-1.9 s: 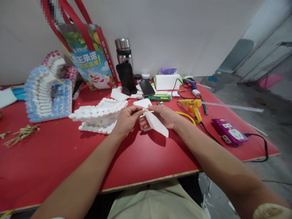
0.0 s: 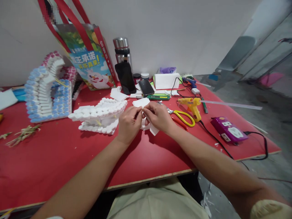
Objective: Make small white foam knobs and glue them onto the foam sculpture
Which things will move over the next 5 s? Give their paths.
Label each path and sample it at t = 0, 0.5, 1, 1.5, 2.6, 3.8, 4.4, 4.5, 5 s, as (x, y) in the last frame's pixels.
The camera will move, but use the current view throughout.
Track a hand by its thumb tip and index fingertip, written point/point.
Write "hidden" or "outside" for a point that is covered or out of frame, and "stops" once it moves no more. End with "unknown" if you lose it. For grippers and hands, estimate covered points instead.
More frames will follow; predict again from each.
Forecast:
small white foam piece: (152, 126) (154, 125) (156, 125) (152, 125) (152, 121) (153, 118) (150, 121) (150, 121) (152, 120)

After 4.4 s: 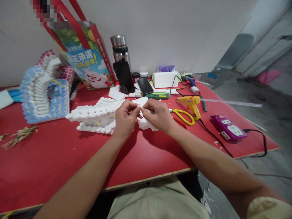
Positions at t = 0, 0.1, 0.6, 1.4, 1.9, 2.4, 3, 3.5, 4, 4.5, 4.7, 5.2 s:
small white foam piece: (149, 120) (149, 120) (151, 119) (153, 120) (150, 119) (152, 115) (145, 112) (142, 110) (142, 113) (144, 113) (143, 111) (143, 110)
left hand: (142, 107)/(138, 109) (142, 107)/(139, 108) (141, 111)/(146, 106) (145, 115)/(143, 111) (145, 113)/(142, 112) (145, 111)/(141, 110) (144, 109)/(139, 108) (144, 111)/(138, 110) (144, 114)/(141, 114) (146, 113)/(146, 113) (147, 112)/(146, 111) (144, 110)/(145, 110)
right hand: (142, 110)/(146, 113) (142, 109)/(146, 112) (144, 107)/(147, 110) (143, 113)/(147, 116) (143, 113)/(145, 115) (147, 104)/(141, 110) (140, 109)/(143, 112) (144, 113)/(144, 115) (143, 113)/(146, 117) (145, 113)/(147, 117) (145, 111)/(147, 114) (145, 111)/(148, 115)

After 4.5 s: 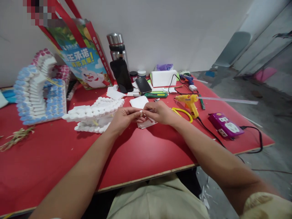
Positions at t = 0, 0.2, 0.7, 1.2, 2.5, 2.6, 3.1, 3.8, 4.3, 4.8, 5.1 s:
small white foam piece: (142, 113) (141, 110) (141, 109) (139, 109) (140, 110) (146, 111) (146, 111) (139, 107) stops
left hand: (144, 112)/(144, 113) (144, 111)/(144, 110) (142, 110)/(143, 110) (138, 109)/(140, 109) (144, 111)/(141, 110) (142, 109)/(140, 109) (140, 110)/(141, 108) (142, 109)/(139, 108) (143, 109)/(139, 109) (143, 109)/(137, 109) (141, 108)/(138, 107)
right hand: (143, 113)/(145, 116) (143, 110)/(145, 114) (143, 110)/(146, 114) (142, 112)/(144, 115) (141, 109)/(145, 113) (145, 96)/(145, 108) (141, 103)/(141, 110) (141, 108)/(140, 113) (142, 108)/(144, 112) stops

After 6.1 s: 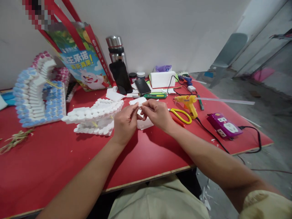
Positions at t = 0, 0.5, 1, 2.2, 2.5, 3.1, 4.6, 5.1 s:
small white foam piece: (140, 105) (140, 109) (142, 109) (141, 110) (141, 108) (141, 111) (139, 110) (139, 112)
left hand: (139, 110)/(141, 106) (142, 111)/(142, 108) (144, 111)/(141, 110) (141, 111)/(140, 114) (137, 114)/(137, 113) (140, 114)/(138, 116) (139, 111)/(139, 112) (142, 113)/(140, 115)
right hand: (141, 106)/(143, 112) (141, 110)/(143, 113) (143, 111)/(145, 114) (142, 108)/(142, 108) (145, 106)/(140, 102) (147, 111)/(141, 105) (139, 111)/(140, 116) (141, 110)/(143, 116)

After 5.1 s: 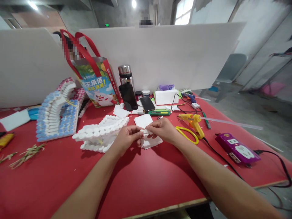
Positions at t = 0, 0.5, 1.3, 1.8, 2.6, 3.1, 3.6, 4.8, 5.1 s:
left hand: (147, 133)/(145, 134) (146, 132)/(145, 133) (145, 131)/(146, 130) (145, 130)/(145, 130) (148, 134)/(141, 131) (148, 134)/(147, 130) (145, 129)/(145, 127) (148, 131)/(144, 129) (147, 133)/(143, 130)
right hand: (146, 128)/(148, 135) (144, 130)/(144, 133) (145, 125)/(145, 136) (144, 132)/(146, 137) (146, 133)/(148, 138) (146, 132)/(149, 137) (149, 121)/(147, 128) (147, 130)/(149, 133) (146, 132)/(147, 136)

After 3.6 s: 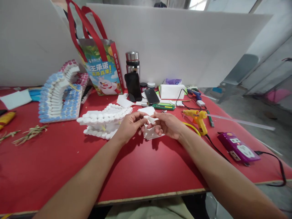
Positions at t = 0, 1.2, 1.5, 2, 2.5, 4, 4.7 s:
left hand: (150, 119)/(149, 118) (153, 121)/(149, 120) (152, 123)/(147, 120) (153, 123)/(148, 121) (154, 123)/(150, 120) (152, 126)/(154, 125) (155, 127)/(153, 127)
right hand: (154, 112)/(151, 118) (152, 120)/(153, 124) (151, 122)/(151, 126) (148, 120)/(152, 125) (150, 123)/(150, 126) (157, 112)/(156, 120) (154, 124)/(152, 123)

